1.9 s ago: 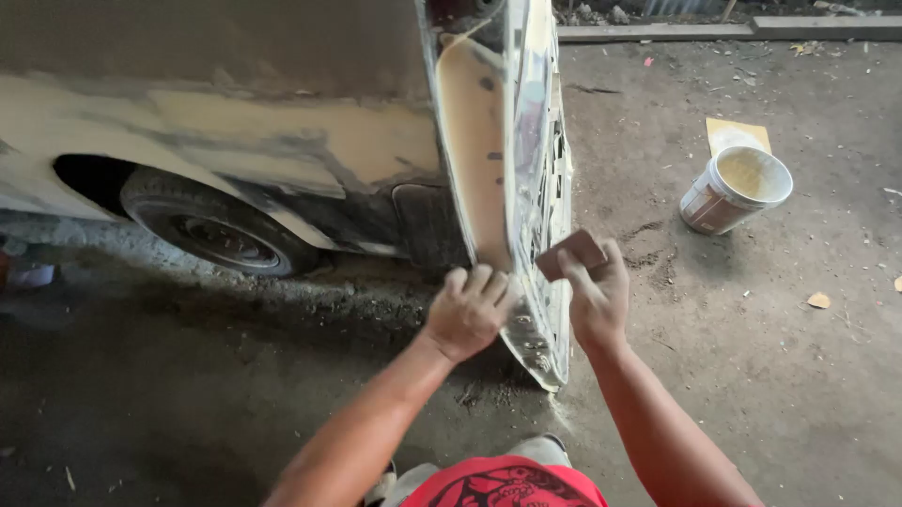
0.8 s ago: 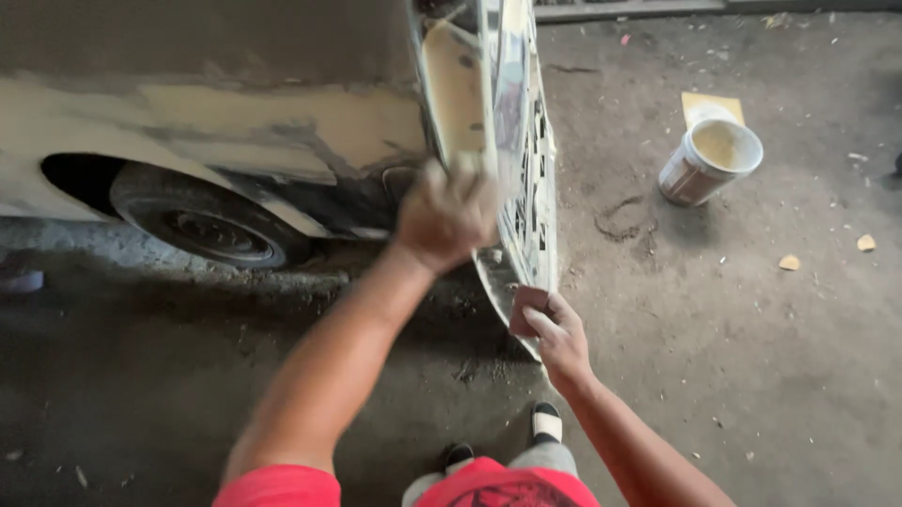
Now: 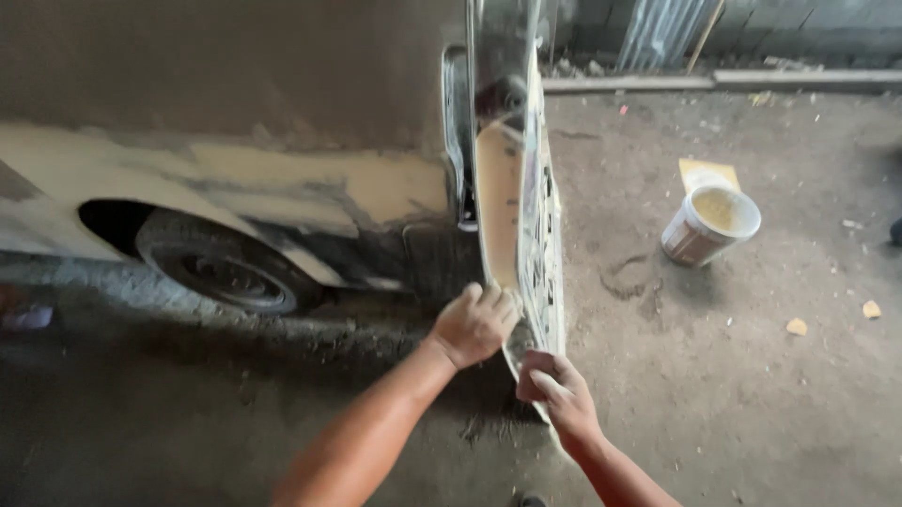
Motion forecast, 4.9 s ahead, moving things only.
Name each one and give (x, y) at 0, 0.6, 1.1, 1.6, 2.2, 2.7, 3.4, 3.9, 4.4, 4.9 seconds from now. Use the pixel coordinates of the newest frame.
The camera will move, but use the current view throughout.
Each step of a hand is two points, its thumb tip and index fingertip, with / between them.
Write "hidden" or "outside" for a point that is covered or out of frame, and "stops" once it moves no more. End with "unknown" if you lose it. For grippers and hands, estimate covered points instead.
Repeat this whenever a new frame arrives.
reddish-brown sandpaper piece: (536, 376) (576, 256) (524, 225) (460, 194) (465, 198) (474, 203) hidden hidden hidden hidden
crumpled beige rag: (496, 296) (528, 232) (526, 201) (523, 158) hidden hidden (540, 289) (539, 280) stops
left hand: (513, 311)/(508, 296) (534, 241)/(523, 237) (512, 225)/(522, 210) (450, 182)/(446, 192) (455, 187)/(449, 191) (470, 201)/(459, 176) (529, 187)/(520, 195) (524, 219)/(519, 215) (525, 255)/(514, 256) (517, 281)/(510, 275)
right hand: (533, 370)/(526, 352) (583, 263)/(582, 247) (516, 239)/(525, 199) (523, 178)/(534, 151) (512, 276)/(485, 247) (513, 294)/(488, 267) (553, 290)/(540, 277) (548, 281)/(536, 259) (539, 278)/(530, 255) (540, 287)/(529, 260)

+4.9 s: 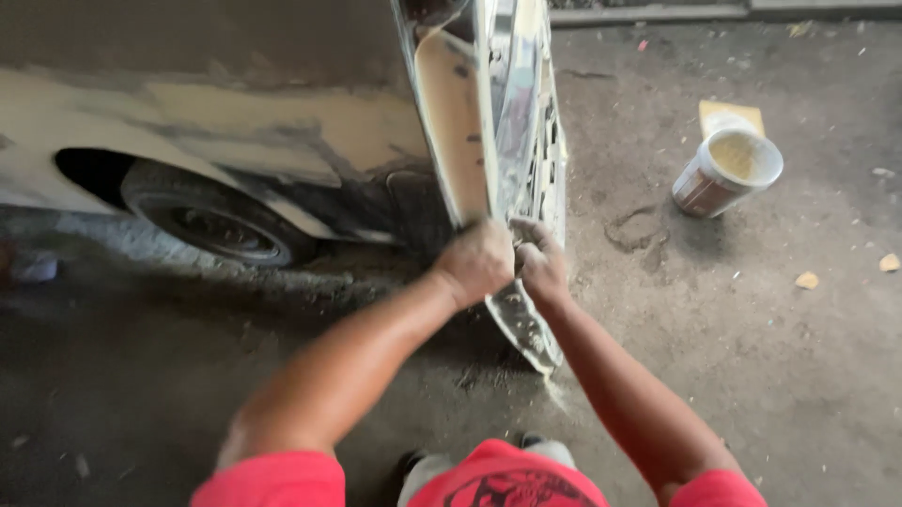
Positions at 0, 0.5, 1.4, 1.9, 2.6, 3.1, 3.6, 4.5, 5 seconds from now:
reddish-brown sandpaper piece: hidden hidden hidden hidden hidden (504, 240) (508, 256) (486, 253) (493, 269)
crumpled beige rag: (519, 251) (521, 259) (517, 264) (513, 264) (517, 258) (509, 299) (506, 294) (440, 245) (446, 227)
left hand: (491, 250)/(485, 244) (490, 254)/(484, 249) (485, 258)/(478, 256) (493, 258)/(487, 253) (489, 223)/(477, 218) (491, 245)/(485, 252) (513, 293)/(506, 260) (430, 247)/(430, 240) (438, 237)/(436, 227)
right hand: (521, 257)/(511, 227) (523, 261)/(512, 231) (523, 264)/(512, 237) (522, 261)/(510, 236) (529, 257)/(515, 238) (516, 276)/(511, 261) (507, 261)/(501, 252) (490, 247)/(502, 248) (492, 270)/(502, 271)

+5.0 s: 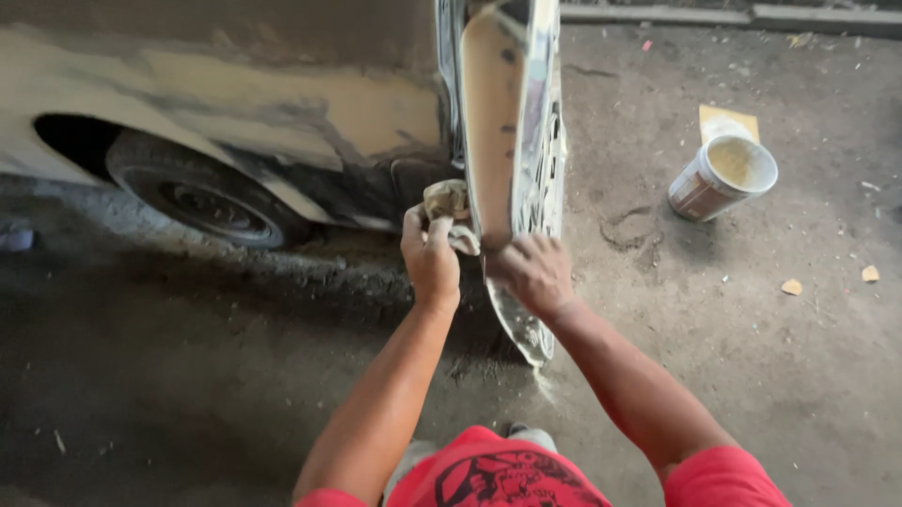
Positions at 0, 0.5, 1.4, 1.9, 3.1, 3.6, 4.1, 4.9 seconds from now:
reddish-brown sandpaper piece: (496, 256) (492, 244) (496, 251) (492, 215) (497, 219) (490, 180) (488, 170) (485, 195)
crumpled beige rag: (451, 211) (448, 217) (453, 218) (451, 219) (457, 226) stops
left hand: (443, 221)/(441, 210) (443, 217)/(443, 209) (448, 223)/(450, 217) (445, 223)/(448, 220) (450, 231)/(452, 225) (457, 238)/(458, 231) (459, 237)/(462, 233) (459, 229)/(459, 235)
right hand: (495, 258)/(505, 258) (503, 248)/(509, 250) (503, 248)/(513, 256) (506, 202)/(517, 219) (498, 211)/(509, 214) (495, 170)/(526, 187) (491, 173)/(502, 169) (488, 192)/(514, 202)

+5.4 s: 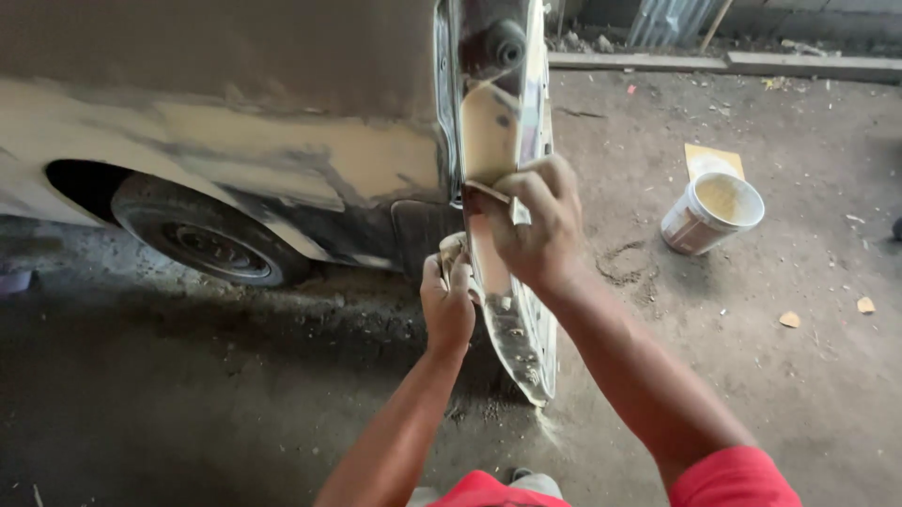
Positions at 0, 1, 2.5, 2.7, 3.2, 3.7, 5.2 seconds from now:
reddish-brown sandpaper piece: (485, 197) (489, 260) (483, 191) (489, 253) (498, 274) (557, 273) (559, 303)
crumpled beige rag: (457, 258) (456, 248) (455, 259) (455, 247) (442, 229) (474, 249) (471, 158)
left hand: (460, 257)/(462, 254) (464, 253)/(465, 260) (460, 261)/(463, 259) (462, 250)/(462, 255) (455, 241)/(439, 234) (500, 269)/(492, 269) (509, 172)/(510, 154)
right hand: (478, 193)/(498, 195) (480, 256)/(501, 256) (495, 179)/(507, 189) (493, 247)/(503, 251) (506, 277)/(515, 280) (552, 269)/(558, 269) (555, 300)/(555, 291)

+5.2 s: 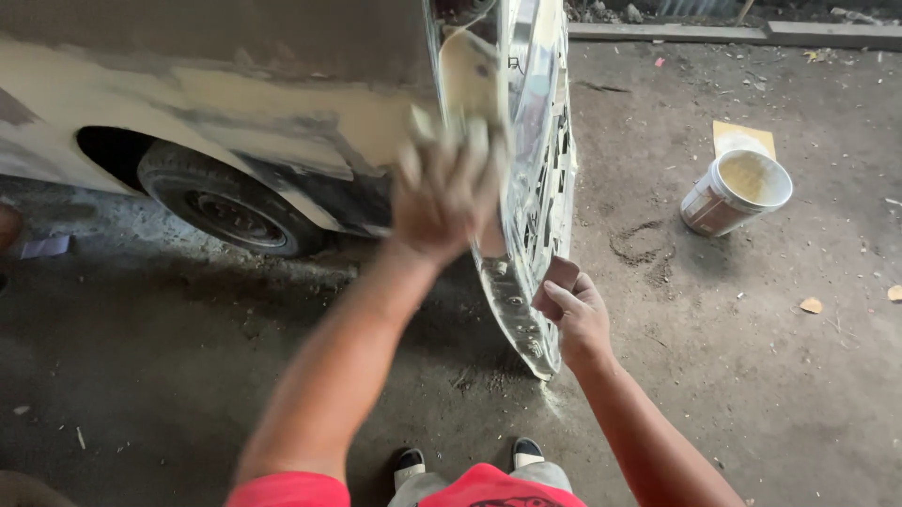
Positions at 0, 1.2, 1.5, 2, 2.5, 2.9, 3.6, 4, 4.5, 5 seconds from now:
reddish-brown sandpaper piece: (557, 286) (504, 288) (503, 254) (502, 237) (502, 203) (507, 201) (514, 198) (513, 221) (516, 232) hidden
crumpled beige rag: (458, 134) (503, 265) (511, 289) (519, 276) (520, 259) (514, 221) (502, 245) (507, 253) (516, 248) (521, 260)
left hand: (497, 149)/(495, 131) (513, 291)/(508, 276) (499, 245)/(479, 253) (498, 219)/(494, 212) (496, 190)/(481, 159) (511, 156)/(496, 140) (494, 206)/(495, 187) (499, 228)/(503, 207) (509, 234)/(506, 220) (507, 215)/(498, 207)
right hand: (552, 283)/(555, 274) (505, 302)/(504, 297) (500, 304)/(513, 291) (536, 268)/(527, 222) (544, 204)/(519, 211) (523, 189)/(521, 186) (509, 186)/(493, 181) (506, 195)/(497, 180) (514, 212)/(508, 199) (519, 237)/(514, 224)

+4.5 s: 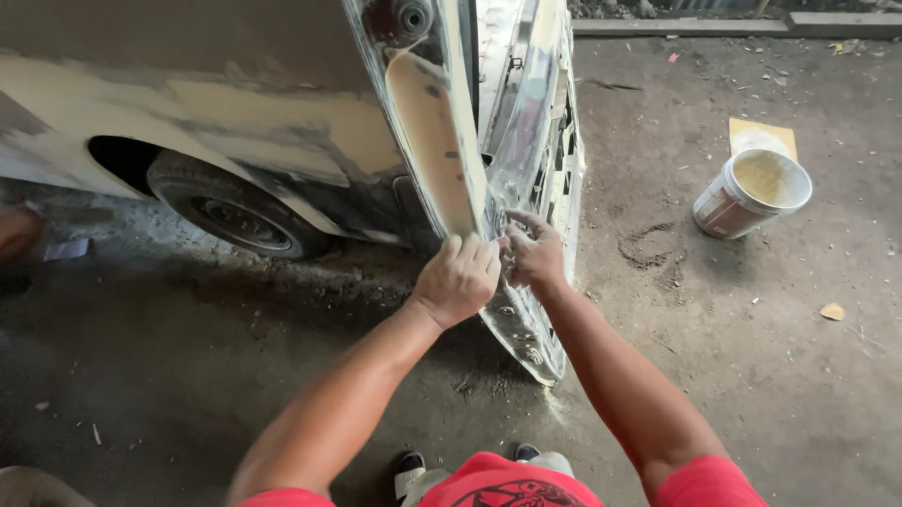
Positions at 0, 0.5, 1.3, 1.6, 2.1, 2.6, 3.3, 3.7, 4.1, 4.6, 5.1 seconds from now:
crumpled beige rag: (510, 261) (517, 272) (515, 285) (517, 275) (511, 284) (517, 282) (517, 285) (517, 285) (517, 282) (518, 182) (507, 96)
left hand: (496, 250)/(493, 236) (492, 231)/(484, 223) (501, 231)/(486, 233) (497, 262)/(490, 258) (495, 285)/(491, 282) (487, 224)/(477, 224) (492, 203)/(483, 194) (485, 187)/(481, 167) (468, 144)/(462, 116) (481, 218)/(467, 218) (486, 262)/(479, 268)
right hand: (508, 224)/(504, 211) (515, 249)/(511, 236) (516, 267)/(513, 257) (511, 285)/(513, 252) (504, 303)/(508, 259) (512, 297)/(516, 255) (511, 301)/(522, 256) (513, 299)/(520, 255) (513, 300)/(521, 257) (527, 163)/(521, 134) (547, 54)/(545, 62)

